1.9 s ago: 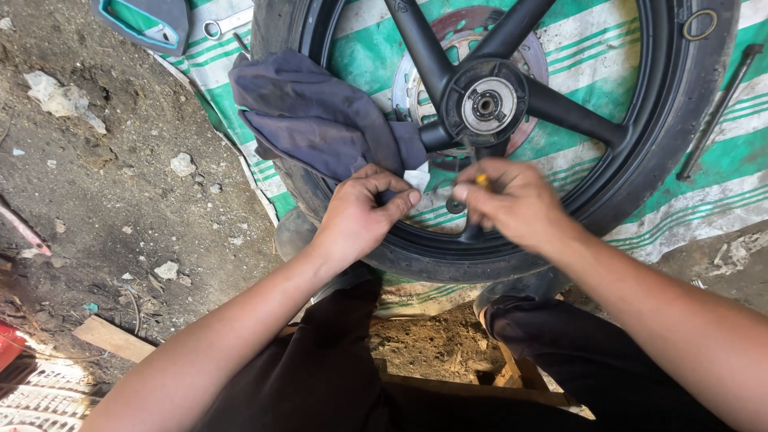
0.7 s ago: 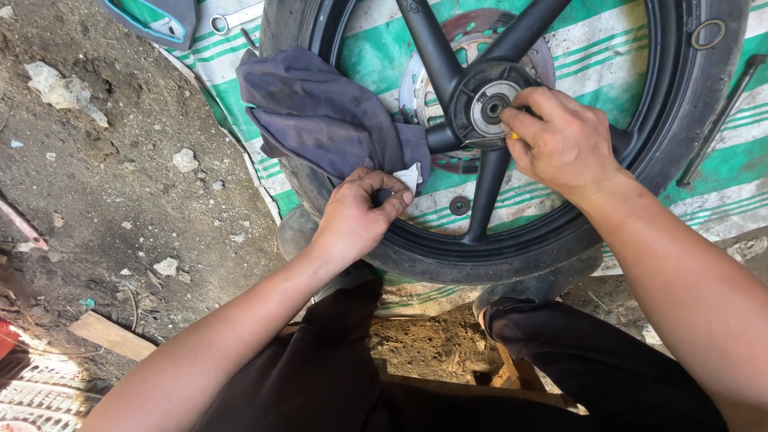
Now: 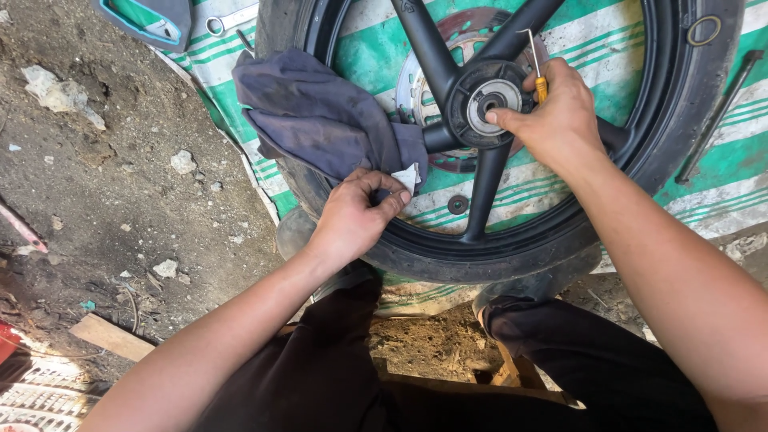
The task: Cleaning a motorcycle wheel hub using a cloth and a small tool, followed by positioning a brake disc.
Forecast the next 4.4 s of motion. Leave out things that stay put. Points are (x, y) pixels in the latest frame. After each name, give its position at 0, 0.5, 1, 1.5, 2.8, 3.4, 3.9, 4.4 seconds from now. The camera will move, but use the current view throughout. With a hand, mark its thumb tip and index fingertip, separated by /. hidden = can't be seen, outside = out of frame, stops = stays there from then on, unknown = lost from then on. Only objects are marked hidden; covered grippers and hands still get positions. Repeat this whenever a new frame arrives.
yellow-handled hook pick: (540, 83) (538, 79) (534, 78) (537, 79) (536, 77) (533, 82) (523, 100) (523, 94)
right hand: (496, 119)/(534, 94) (494, 115)/(535, 88) (495, 113)/(533, 79) (507, 112)/(528, 88) (501, 97)/(529, 88) (506, 101)/(532, 87) outside/(234, 345) (535, 92)/(480, 70)

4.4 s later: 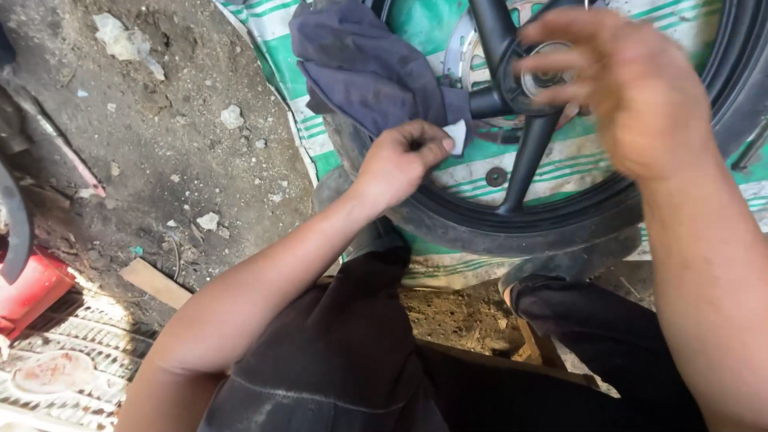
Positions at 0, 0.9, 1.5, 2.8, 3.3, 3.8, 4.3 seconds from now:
yellow-handled hook pick: (586, 62) (585, 56) (582, 58) (596, 78) (585, 74) (593, 91) (587, 85)
small white paper scrap: (455, 136) (446, 106) (444, 105) (443, 112) (444, 113) (447, 117) (450, 117)
left hand: (446, 149)/(448, 149) (434, 123)/(438, 122) (432, 124)/(437, 123) (431, 129)/(436, 129) (432, 130)/(437, 130) (433, 133)/(438, 132) (439, 133)/(442, 134)
right hand: (617, 39)/(552, 23) (573, 84)/(598, 69) (573, 96)/(594, 70) (612, 83)/(602, 68) (616, 84)/(600, 69) (611, 97)/(601, 79) (605, 101)/(600, 87)

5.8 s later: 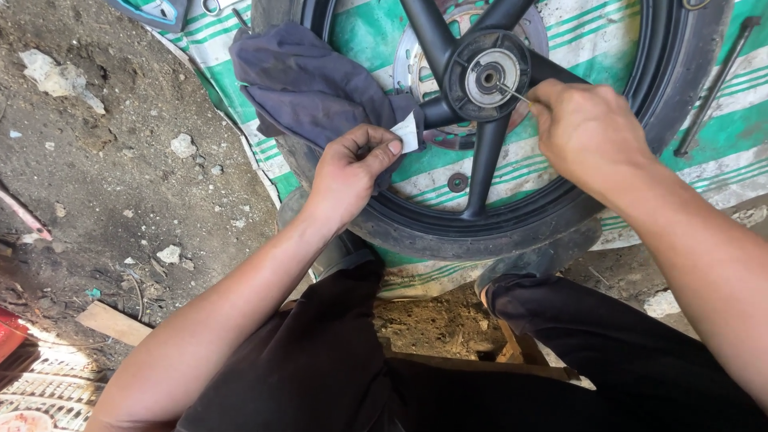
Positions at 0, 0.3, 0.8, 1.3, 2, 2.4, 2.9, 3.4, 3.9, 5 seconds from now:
yellow-handled hook pick: (528, 101) (547, 100) (558, 137) (530, 140) (484, 176) (468, 183) (466, 172) (477, 185) (470, 40) (535, 158)
small white paper scrap: (406, 133) (403, 133) (395, 146) (405, 152) (407, 152) (408, 154) (407, 155) (400, 156) stops
left hand: (395, 148)/(400, 148) (397, 154)/(397, 147) (389, 172)/(386, 152) (397, 173)/(398, 160) (401, 170)/(396, 159) (400, 172)/(398, 161) (399, 175)/(397, 160) (397, 172)/(392, 160) (396, 174)/(390, 158) (390, 177)/(392, 163)
right hand: (543, 107)/(537, 100) (563, 115)/(558, 92) (579, 153)/(558, 121) (545, 161)/(529, 123) (494, 176)/(491, 110) (479, 190)/(489, 118) (475, 178)/(475, 123) (474, 196)/(475, 185) (486, 92)/(490, 40) (523, 160)/(539, 170)

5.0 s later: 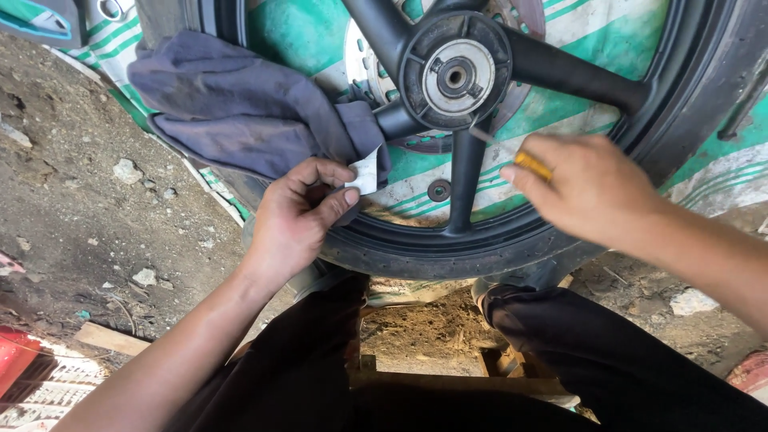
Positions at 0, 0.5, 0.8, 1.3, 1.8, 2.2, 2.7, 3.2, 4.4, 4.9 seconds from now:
yellow-handled hook pick: (528, 162) (521, 126) (513, 111) (499, 115) (495, 119) (505, 102) (502, 93) (503, 98) (520, 60) (512, 72)
small white paper scrap: (364, 174) (364, 177) (364, 176) (364, 174) (368, 172) (368, 171) (367, 170) (366, 170) (374, 158) (376, 162)
left hand: (353, 199)/(353, 182) (351, 199)/(350, 182) (352, 196)/(352, 181) (351, 193)/(350, 179) (354, 190)/(354, 176) (354, 194)/(355, 179) (353, 196)/(353, 180) (353, 195)/(352, 179) (361, 185)/(362, 168) (362, 187)/(363, 172)
right hand: (513, 166)/(534, 176) (553, 156)/(534, 118) (549, 144)/(528, 104) (539, 150)/(517, 105) (538, 161)/(511, 114) (548, 116)/(526, 84) (540, 117)/(521, 78) (544, 139)/(527, 82) (557, 93)/(542, 72) (540, 104)/(530, 96)

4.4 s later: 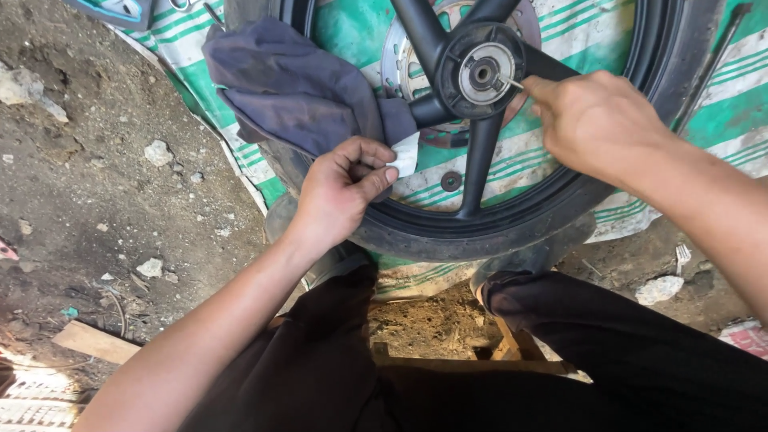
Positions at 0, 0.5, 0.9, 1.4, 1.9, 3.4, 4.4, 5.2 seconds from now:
yellow-handled hook pick: (520, 85) (513, 94) (511, 91) (508, 71) (501, 87) (492, 89) hidden outside
grey-purple cloth: (300, 92) (300, 92) (300, 92) (300, 92) (300, 92) (300, 92) outside (721, 147)
right hand: (548, 108)/(535, 95) (536, 117)/(525, 114) (539, 126)/(531, 98) (548, 90)/(548, 74) (523, 115)/(509, 87) (518, 113)/(510, 90) (669, 171)/(649, 173) outside

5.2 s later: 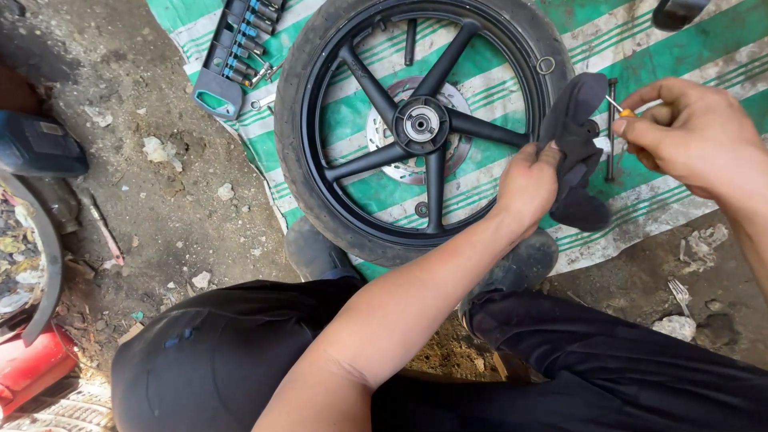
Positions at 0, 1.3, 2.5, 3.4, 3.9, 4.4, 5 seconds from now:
yellow-handled hook pick: (625, 114) (572, 121) (564, 161) (604, 224) (604, 197) (603, 167) hidden
grey-purple cloth: (574, 150) (549, 153) (532, 185) (571, 197) (588, 190) stops
thin metal ring: (545, 65) (545, 65) (545, 65) (545, 65) (545, 65) (561, 62) hidden
left hand: (552, 148)/(559, 154) (550, 201)/(552, 163) (530, 185)/(534, 168) (530, 199)/(526, 194) (526, 222)/(516, 221) (523, 221)/(511, 220) (520, 219)/(500, 209)
right hand: (624, 127)/(626, 121) (551, 136)/(551, 133) (543, 206)/(530, 143) (576, 199)/(582, 194) (555, 101)/(551, 90) (561, 77)/(559, 70) (552, 79)/(555, 78)

